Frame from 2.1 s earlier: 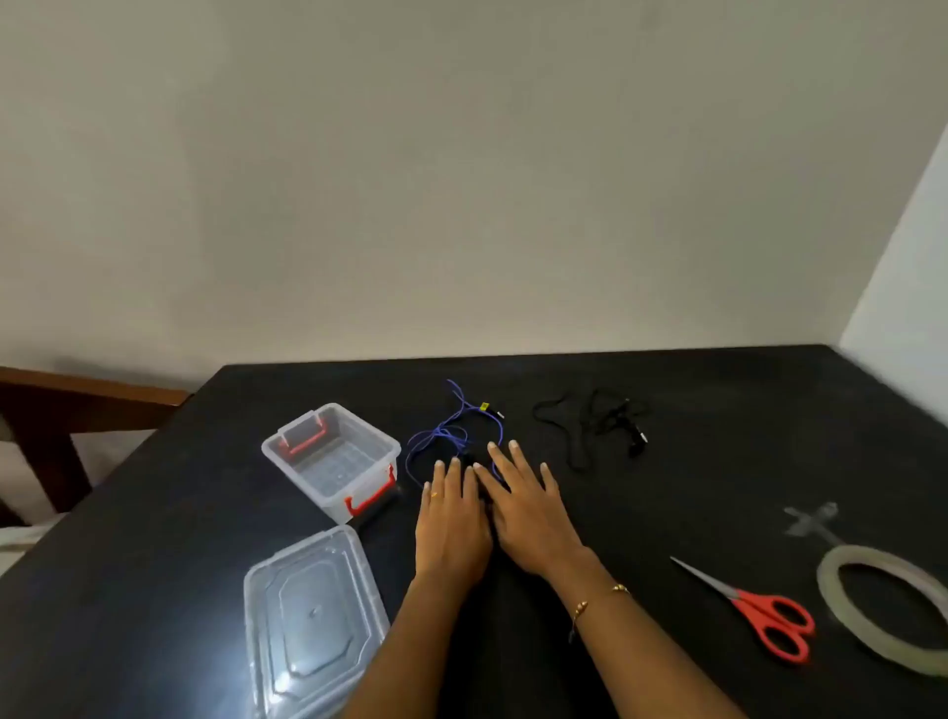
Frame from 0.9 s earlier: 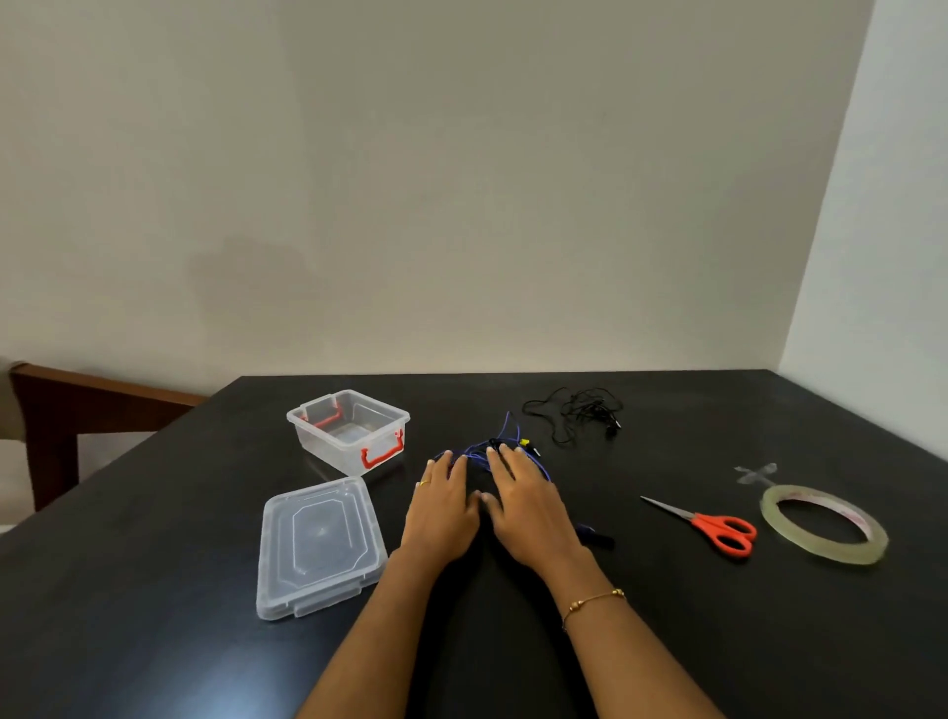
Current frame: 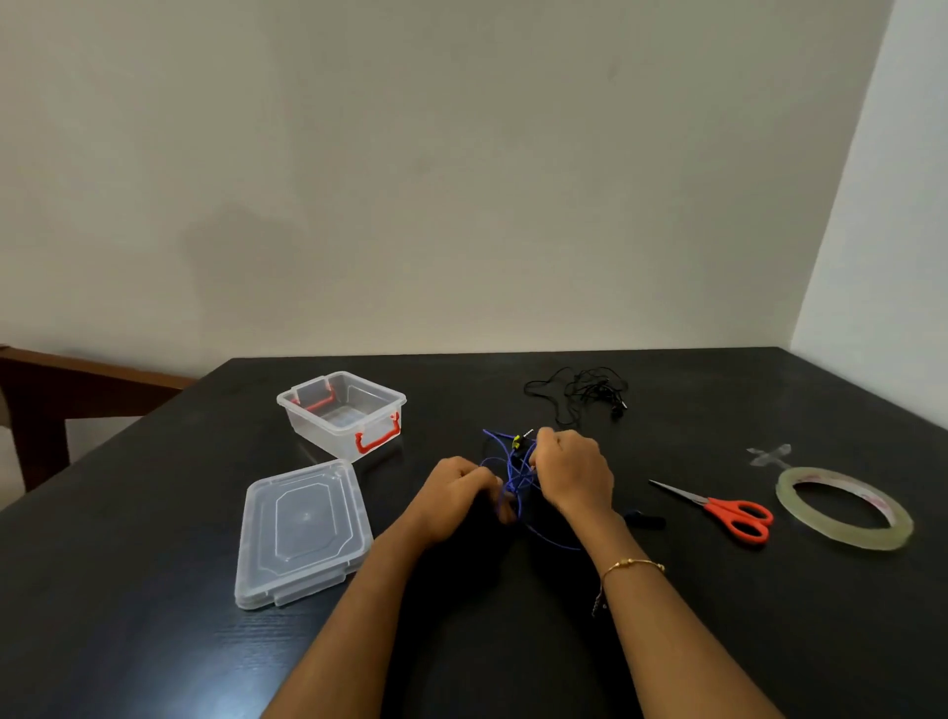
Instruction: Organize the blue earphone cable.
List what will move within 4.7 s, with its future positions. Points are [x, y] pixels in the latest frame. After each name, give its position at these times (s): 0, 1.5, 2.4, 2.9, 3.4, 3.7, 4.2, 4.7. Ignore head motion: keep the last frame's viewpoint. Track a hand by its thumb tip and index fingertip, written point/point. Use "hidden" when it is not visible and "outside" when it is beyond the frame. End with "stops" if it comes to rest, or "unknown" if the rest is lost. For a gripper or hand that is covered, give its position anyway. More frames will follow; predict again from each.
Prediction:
blue earphone cable: [518, 474] [521, 463] [533, 462] [539, 465] [505, 465] [527, 460] [504, 461] [493, 483]
left hand: [499, 474]/[506, 515] [514, 422]/[514, 442] [474, 458]/[468, 465] [466, 426]/[480, 419] [447, 391]/[466, 391] [365, 395]/[377, 391] [486, 420]/[487, 374] [460, 456]/[457, 452]
right hand: [547, 427]/[539, 472] [526, 428]/[510, 421] [556, 392]/[548, 409] [555, 374]/[549, 368] [510, 432]/[513, 416] [554, 431]/[558, 427] [506, 431]/[512, 429] [526, 459]/[513, 450]

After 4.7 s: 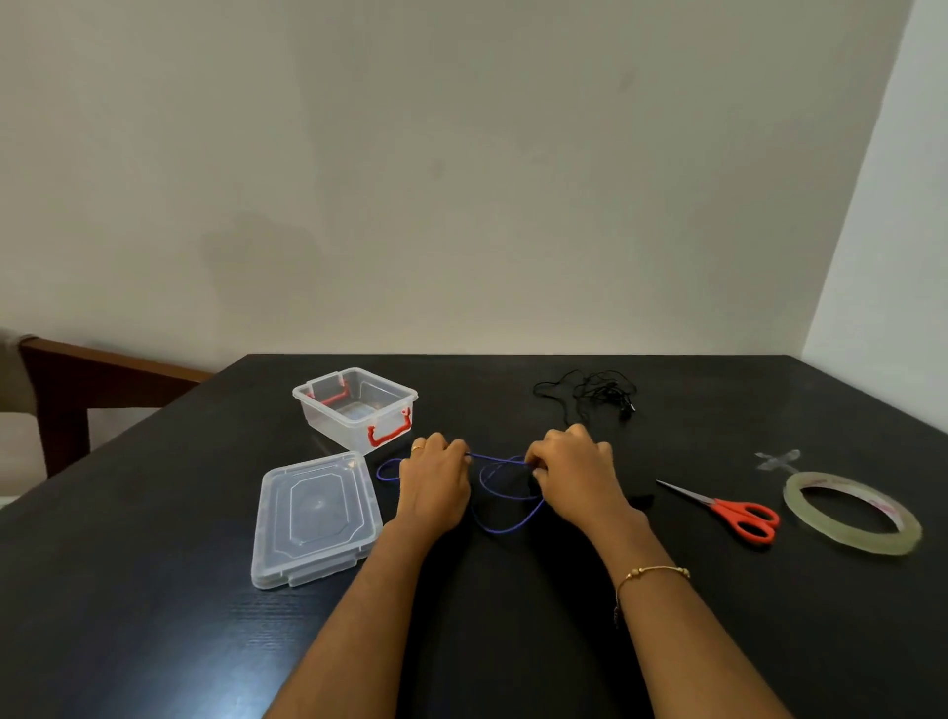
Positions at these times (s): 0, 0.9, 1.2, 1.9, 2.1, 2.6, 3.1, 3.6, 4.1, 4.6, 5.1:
blue earphone cable: [501, 477] [433, 476] [442, 463] [463, 477] [476, 485] [461, 490] [479, 475] [488, 477] [516, 449] [493, 466] [507, 454]
clear plastic lid: [315, 517] [287, 456] [298, 443] [310, 444] stops
clear plastic box with red latches: [355, 409] [367, 389] [380, 382] stops
left hand: [469, 450]/[466, 447] [408, 455]/[385, 413] [399, 426]/[393, 413] [375, 430]/[390, 426] [363, 434]/[382, 432] [349, 472]/[324, 494] [460, 441]/[462, 432] [464, 442]/[452, 455] [438, 414]/[423, 423] [452, 413]/[444, 430] [411, 400]/[414, 421]
right hand: [534, 454]/[521, 445] [446, 448]/[444, 442] [466, 440]/[466, 433] [525, 475]/[498, 458] [552, 494]/[528, 466] [535, 473]/[523, 458] [507, 481]/[505, 469] [531, 457]/[523, 452] [596, 455]/[587, 441] [505, 434]/[502, 427] [557, 476]/[550, 469]

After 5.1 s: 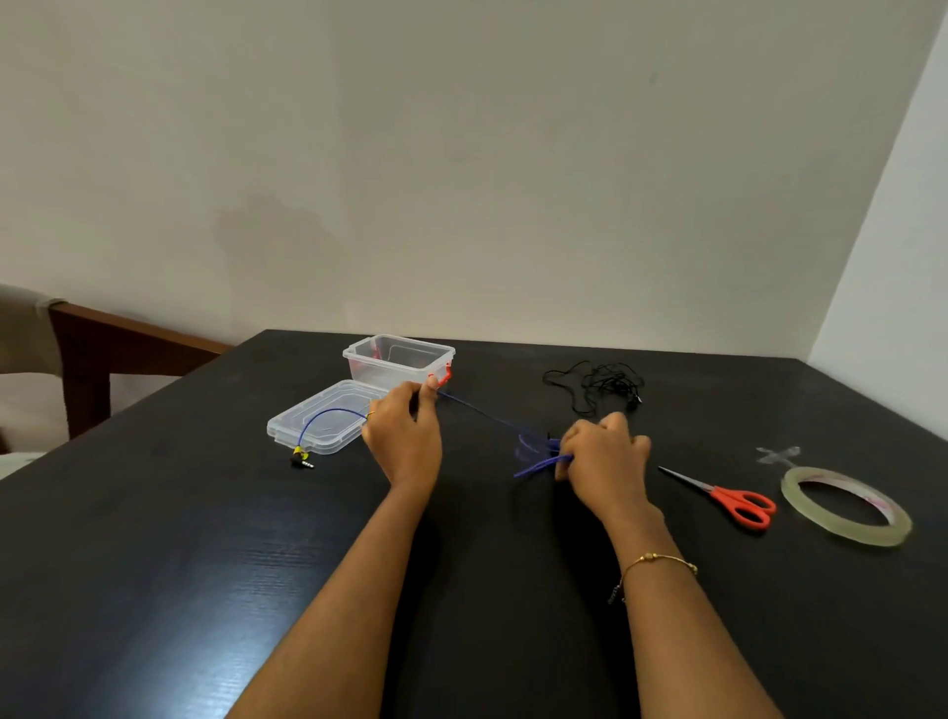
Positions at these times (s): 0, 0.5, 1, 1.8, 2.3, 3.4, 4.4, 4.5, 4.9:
blue earphone cable: [518, 433] [524, 401] [527, 410] [543, 392] [494, 385] [464, 397] [472, 384] [487, 382] [543, 445]
left hand: [430, 376]/[431, 397] [434, 385]/[431, 396] [431, 389]/[430, 400] [507, 414]/[524, 372] [445, 374]/[453, 386] [414, 385]/[429, 399] [510, 427]/[536, 377] [493, 431]/[515, 378] [541, 438]/[540, 443]
right hand: [565, 456]/[558, 450] [546, 454]/[572, 390] [602, 401]/[586, 407] [542, 410]/[544, 390] [565, 428]/[557, 390] [557, 437]/[538, 422] [549, 440]/[537, 419] [547, 431]/[537, 417] [573, 407]/[574, 404]

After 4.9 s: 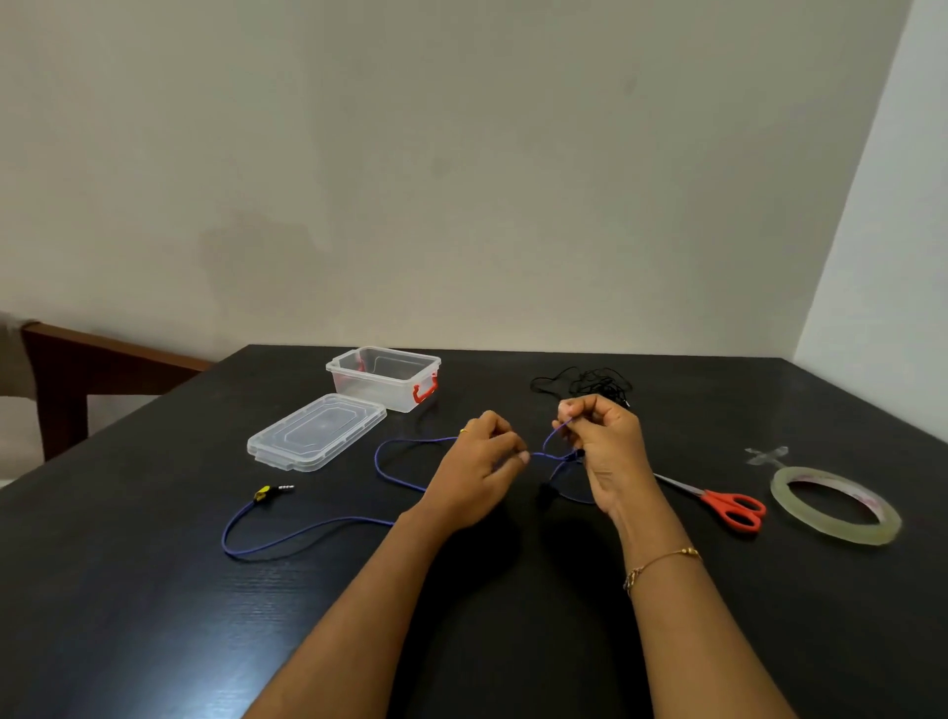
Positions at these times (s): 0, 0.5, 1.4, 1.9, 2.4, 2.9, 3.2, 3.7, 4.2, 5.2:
blue earphone cable: [530, 454] [473, 398] [489, 400] [505, 422] [504, 407] [500, 406] [502, 399] [507, 405] [497, 407] [499, 408]
left hand: [528, 447]/[528, 452] [437, 390]/[455, 414] [468, 398]/[488, 412] [506, 430]/[509, 411] [495, 410]/[499, 395] [490, 401]/[495, 393] [487, 399]/[491, 390] [497, 409]/[500, 401] [478, 407]/[481, 393] [486, 407]/[494, 409]
right hand: [559, 414]/[560, 411] [591, 431]/[564, 443] [515, 409]/[518, 405] [523, 424]/[526, 401] [507, 409]/[521, 380] [504, 417]/[500, 397] [509, 411]/[505, 404] [504, 410]/[515, 398] [519, 420]/[511, 407] [516, 408]/[512, 403]

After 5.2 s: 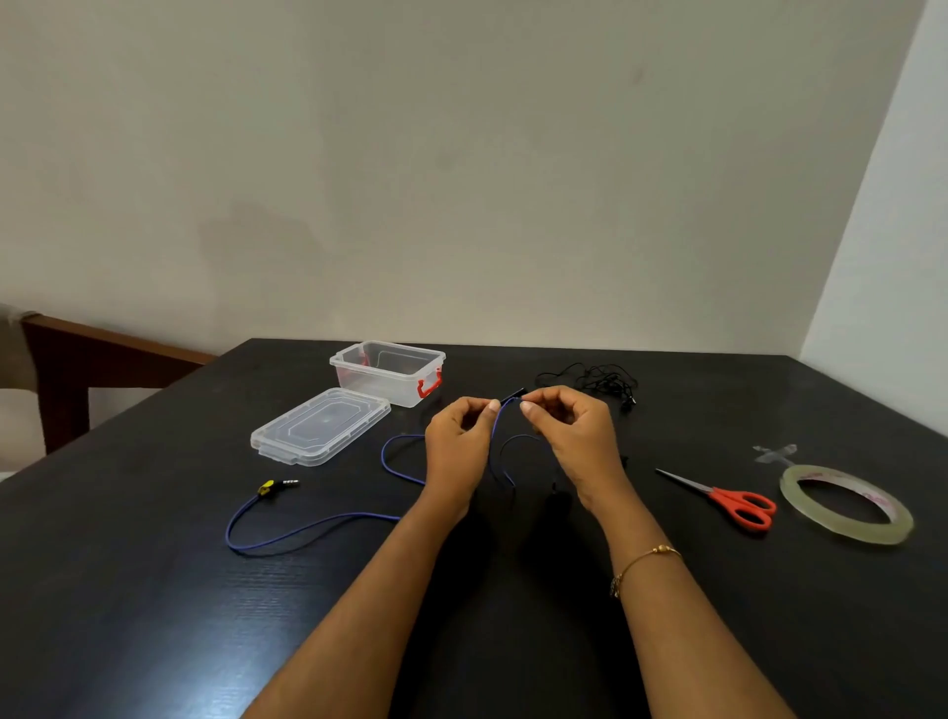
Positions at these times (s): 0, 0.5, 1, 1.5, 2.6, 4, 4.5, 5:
left hand: [493, 402]/[501, 404] [501, 402]/[511, 416] [504, 407]/[506, 402] [512, 410]/[513, 400] [501, 402]/[504, 386] [506, 402]/[511, 387] [499, 399]/[504, 385] [507, 399]/[514, 388]
right hand: [524, 404]/[520, 399] [538, 395]/[533, 394] [539, 398]/[533, 397] [530, 404]/[530, 393] [501, 424]/[499, 408] [529, 399]/[521, 394] [514, 391]/[505, 402] [545, 386]/[520, 411]

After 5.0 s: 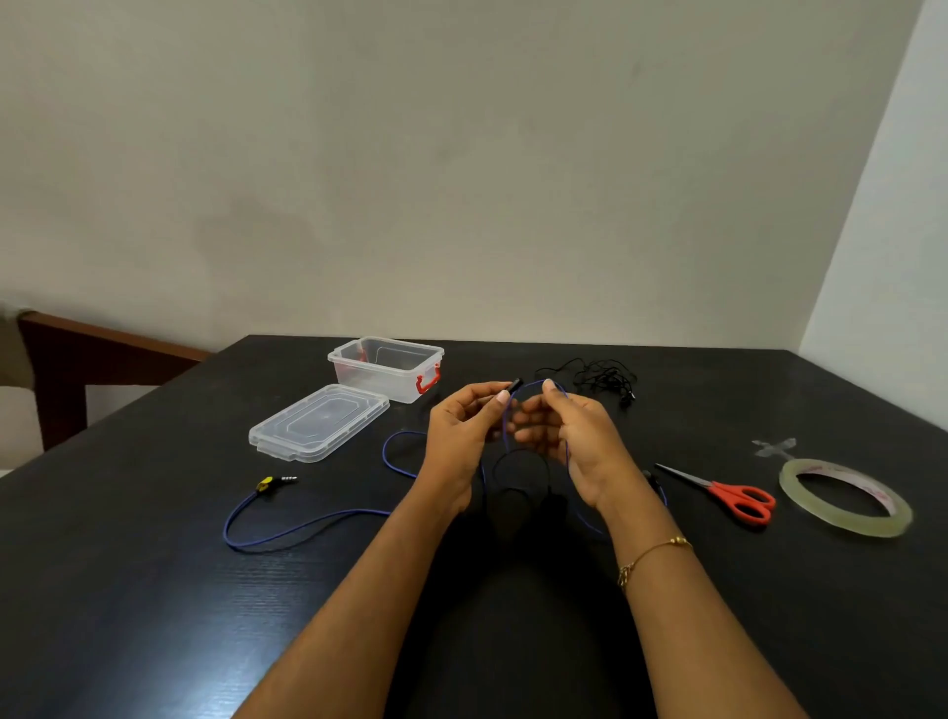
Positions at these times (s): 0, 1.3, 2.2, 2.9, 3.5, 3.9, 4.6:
blue earphone cable: [511, 397] [480, 392] [462, 399] [484, 411] [497, 416] [512, 447] [423, 478]
left hand: [506, 394]/[513, 383] [466, 389]/[466, 380] [419, 393]/[423, 390] [443, 404]/[440, 391] [483, 413]/[478, 398] [526, 461]/[534, 431] [417, 494]/[406, 487]
right hand: [543, 381]/[519, 407] [536, 427]/[518, 427] [710, 429]/[714, 430] [690, 428]/[696, 418] [697, 438]/[699, 432] [534, 459]/[518, 416] [452, 496]/[425, 458]

